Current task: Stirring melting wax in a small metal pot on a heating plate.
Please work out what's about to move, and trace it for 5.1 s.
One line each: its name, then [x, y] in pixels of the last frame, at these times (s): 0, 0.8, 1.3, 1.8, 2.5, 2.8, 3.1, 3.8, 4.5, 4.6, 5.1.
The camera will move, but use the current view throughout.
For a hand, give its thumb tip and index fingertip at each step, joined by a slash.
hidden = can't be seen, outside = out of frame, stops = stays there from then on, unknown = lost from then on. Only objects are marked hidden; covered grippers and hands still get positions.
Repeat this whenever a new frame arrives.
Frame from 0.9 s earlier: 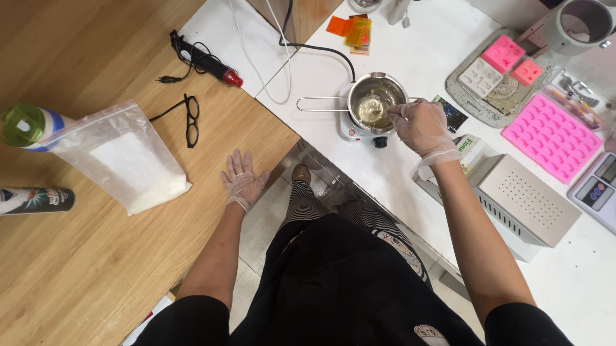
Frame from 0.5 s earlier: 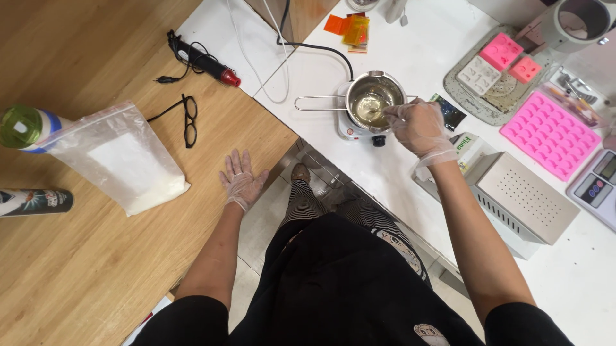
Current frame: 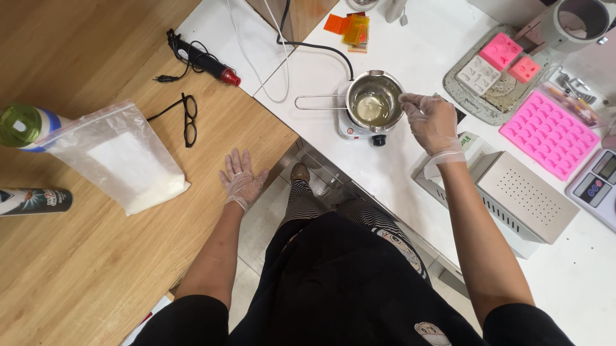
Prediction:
small metal stirring spoon: [394, 107] [382, 107] [386, 106] [390, 109] [384, 110] [382, 110] [389, 110] [379, 109] [374, 112] [378, 110] [380, 108]
right hand: [404, 109]/[401, 100] [393, 114]/[390, 109] [395, 113]/[394, 107] [400, 114]/[398, 110] [394, 115]/[392, 112] [390, 116]/[389, 111] [399, 114]/[397, 111] [390, 115]/[389, 110] [383, 118]/[384, 114] [387, 116]/[388, 113] [388, 114]/[386, 110]

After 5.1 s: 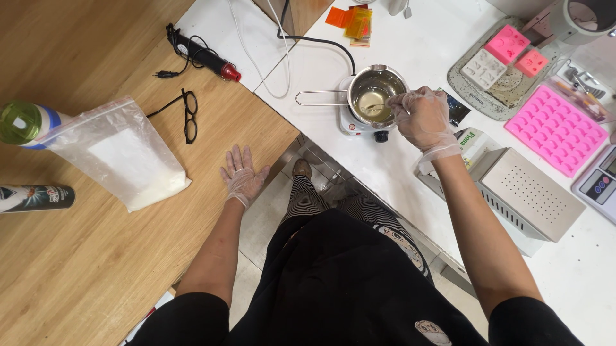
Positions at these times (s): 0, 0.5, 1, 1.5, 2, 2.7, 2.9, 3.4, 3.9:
small metal stirring spoon: [383, 105] [380, 106] [381, 108] [386, 110] [396, 104] [389, 106] [388, 112] [385, 103] [397, 104]
right hand: [391, 110]/[390, 107] [391, 111]/[389, 107] [395, 112]/[390, 108] [401, 106]/[397, 101] [404, 101]/[400, 96] [396, 111]/[392, 104] [405, 115]/[400, 107] [392, 113]/[386, 106] [408, 109]/[414, 91]

